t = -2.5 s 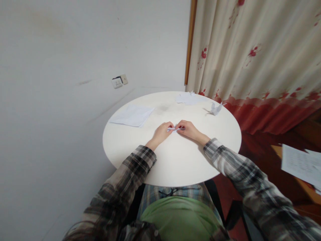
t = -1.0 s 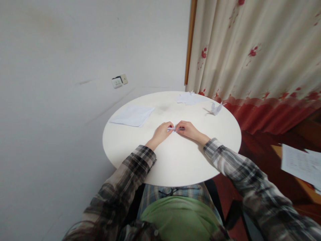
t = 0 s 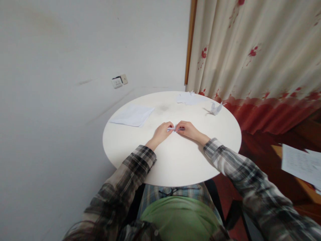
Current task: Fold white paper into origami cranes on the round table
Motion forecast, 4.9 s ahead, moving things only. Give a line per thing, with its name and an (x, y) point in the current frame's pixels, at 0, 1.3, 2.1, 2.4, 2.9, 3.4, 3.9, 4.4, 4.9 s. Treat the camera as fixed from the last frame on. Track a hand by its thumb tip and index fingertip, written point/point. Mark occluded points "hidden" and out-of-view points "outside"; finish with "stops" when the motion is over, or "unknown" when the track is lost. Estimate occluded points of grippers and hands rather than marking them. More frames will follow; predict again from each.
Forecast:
right hand: (178, 131)/(176, 132) (177, 133)/(174, 132) (176, 132)/(175, 134) (177, 130)/(175, 131) (177, 132)/(175, 132) (181, 130)/(176, 131) (178, 129)/(176, 130) (178, 130)/(175, 127) (175, 132)/(173, 125)

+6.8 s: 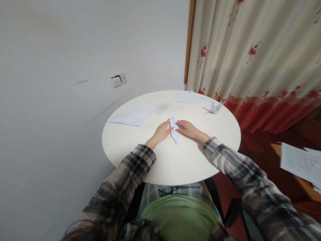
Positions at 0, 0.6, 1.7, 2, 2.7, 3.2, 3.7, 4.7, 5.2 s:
right hand: (176, 130)/(175, 124) (177, 129)/(174, 124) (177, 128)/(174, 123) (177, 128)/(174, 124) (177, 128)/(175, 123) (178, 126)/(175, 123) stops

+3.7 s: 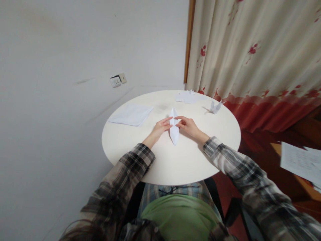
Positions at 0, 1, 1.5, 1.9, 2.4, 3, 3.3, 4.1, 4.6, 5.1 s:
partly folded white origami paper: (174, 127) (174, 125) (174, 125) (176, 124) (173, 127) (171, 123) (171, 122) (171, 123) (171, 127) (171, 134)
left hand: (173, 126)/(173, 118) (171, 125)/(171, 119) (172, 124)/(173, 116) (171, 122)/(171, 119) (172, 124)/(171, 123) (171, 119)/(169, 120) (171, 120)/(169, 121) (172, 121)/(170, 120) (175, 125)/(175, 127) (177, 130)/(179, 128)
right hand: (177, 125)/(174, 120) (179, 123)/(174, 121) (178, 124)/(174, 120) (179, 124)/(173, 120) (176, 125)/(173, 122) (173, 119)/(175, 120) (173, 119)/(176, 121) (172, 120)/(174, 119) (173, 122)/(174, 121) (171, 125)/(166, 124)

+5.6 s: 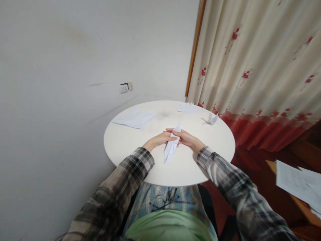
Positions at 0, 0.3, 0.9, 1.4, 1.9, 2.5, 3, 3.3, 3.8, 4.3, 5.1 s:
partly folded white origami paper: (172, 143) (172, 144) (172, 144) (169, 135) (173, 131) (174, 131) (175, 132) (173, 130) (175, 125) stops
left hand: (178, 139)/(179, 140) (179, 140)/(180, 137) (179, 140)/(180, 136) (175, 130)/(173, 131) (172, 128)/(170, 132) (174, 131)/(170, 136) (174, 131)/(172, 132) (174, 130)/(172, 131) (173, 130)/(172, 129) (174, 131)/(172, 128) (173, 132)/(172, 126)
right hand: (172, 133)/(166, 131) (174, 131)/(167, 127) (175, 126)/(169, 126) (173, 129)/(173, 130) (175, 129)/(178, 133) (176, 128)/(179, 132) (177, 129)/(180, 133) (177, 128)/(179, 131) (177, 127)/(179, 131) (175, 129)/(178, 133) (175, 131)/(177, 132)

